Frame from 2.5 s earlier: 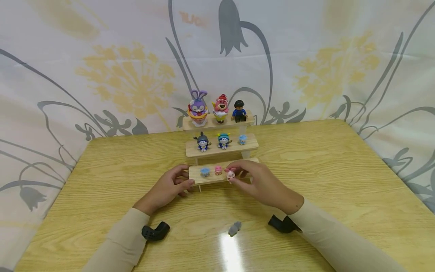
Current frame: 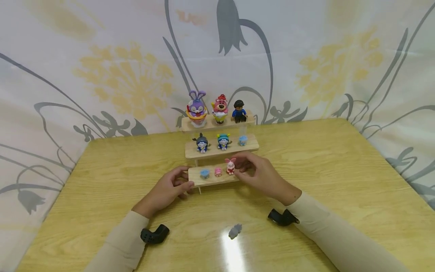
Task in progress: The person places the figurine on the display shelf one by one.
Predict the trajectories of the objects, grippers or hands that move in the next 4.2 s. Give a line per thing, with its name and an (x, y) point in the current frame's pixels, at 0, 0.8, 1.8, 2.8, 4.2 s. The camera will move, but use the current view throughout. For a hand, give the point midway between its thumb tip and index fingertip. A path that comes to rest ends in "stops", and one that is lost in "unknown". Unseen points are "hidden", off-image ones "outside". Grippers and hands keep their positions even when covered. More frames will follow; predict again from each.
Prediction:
right hand: (233, 165) (242, 171) (236, 202) (230, 227) (232, 230)

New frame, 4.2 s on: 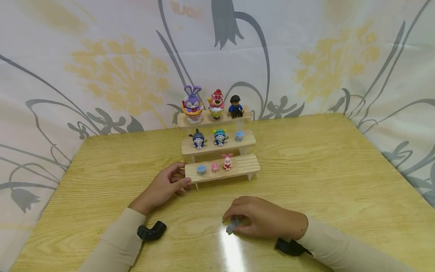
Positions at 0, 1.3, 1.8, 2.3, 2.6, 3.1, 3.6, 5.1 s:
small gray figurine: (232, 226) (233, 227) (232, 226) (233, 225) (233, 226) (233, 225) (234, 223) (230, 215)
right hand: (229, 226) (230, 230) (230, 229) (230, 228) (230, 229) (231, 227) (232, 224) (228, 217)

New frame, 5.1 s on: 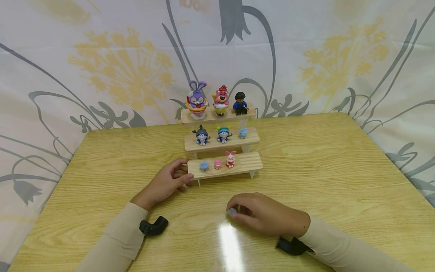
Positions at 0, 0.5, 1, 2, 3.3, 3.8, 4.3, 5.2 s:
small gray figurine: (232, 212) (234, 206) (236, 196) (241, 187) (245, 181) (250, 174) (253, 168) (251, 160)
right hand: (230, 215) (231, 207) (235, 198) (239, 190) (243, 183) (249, 176) (251, 169) (249, 161)

